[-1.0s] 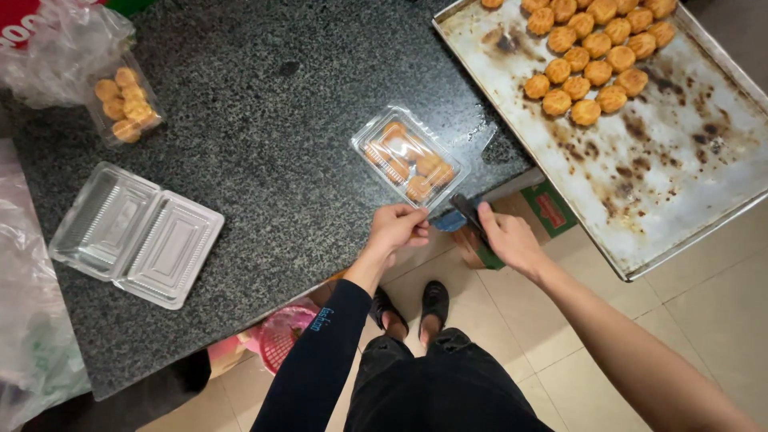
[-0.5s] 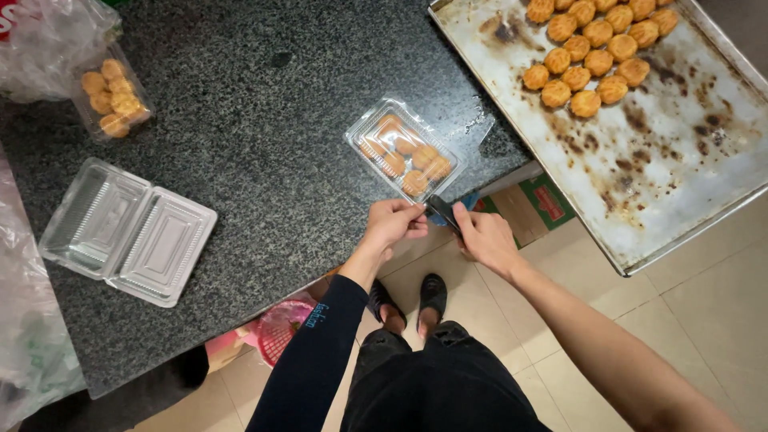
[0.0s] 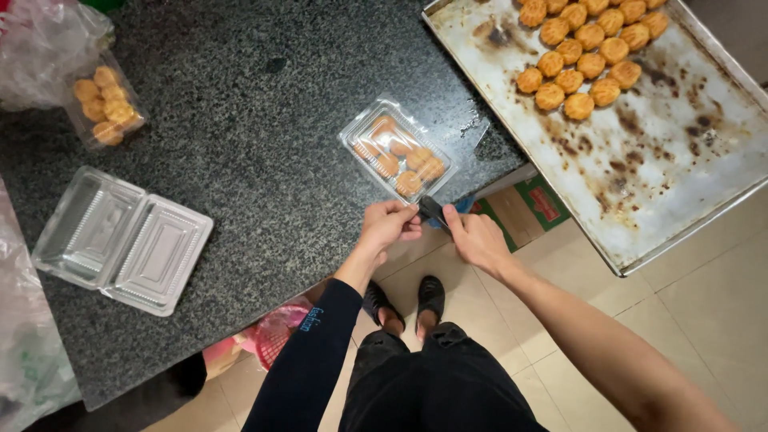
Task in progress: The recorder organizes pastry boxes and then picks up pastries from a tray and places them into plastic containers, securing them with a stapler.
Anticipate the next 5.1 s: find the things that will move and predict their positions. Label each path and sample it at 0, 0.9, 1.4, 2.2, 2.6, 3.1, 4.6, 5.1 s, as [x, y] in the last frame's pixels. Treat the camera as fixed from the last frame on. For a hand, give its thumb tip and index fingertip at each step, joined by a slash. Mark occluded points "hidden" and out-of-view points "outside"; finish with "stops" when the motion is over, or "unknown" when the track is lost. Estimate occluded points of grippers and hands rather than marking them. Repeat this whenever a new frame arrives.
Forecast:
clear plastic box of pastries: [396, 152] [377, 189] [364, 198] [363, 206] [362, 208] [363, 205] [276, 190] [250, 149]
black stapler: [439, 217] [515, 180] [500, 189] [451, 226] [445, 223] [444, 220] [367, 152] [374, 145]
left hand: [414, 206]/[414, 216] [366, 166]/[355, 146] [416, 176]/[407, 163] [422, 193]/[420, 196] [421, 195]/[422, 197] [420, 192]/[420, 194] [226, 192]/[221, 194] [225, 149]/[223, 157]
right hand: [448, 208]/[458, 240] [497, 180]/[488, 171] [488, 192]/[493, 210] [454, 218]/[465, 241] [447, 215]/[459, 237] [446, 215]/[460, 240] [354, 168]/[363, 148] [272, 140]/[286, 119]

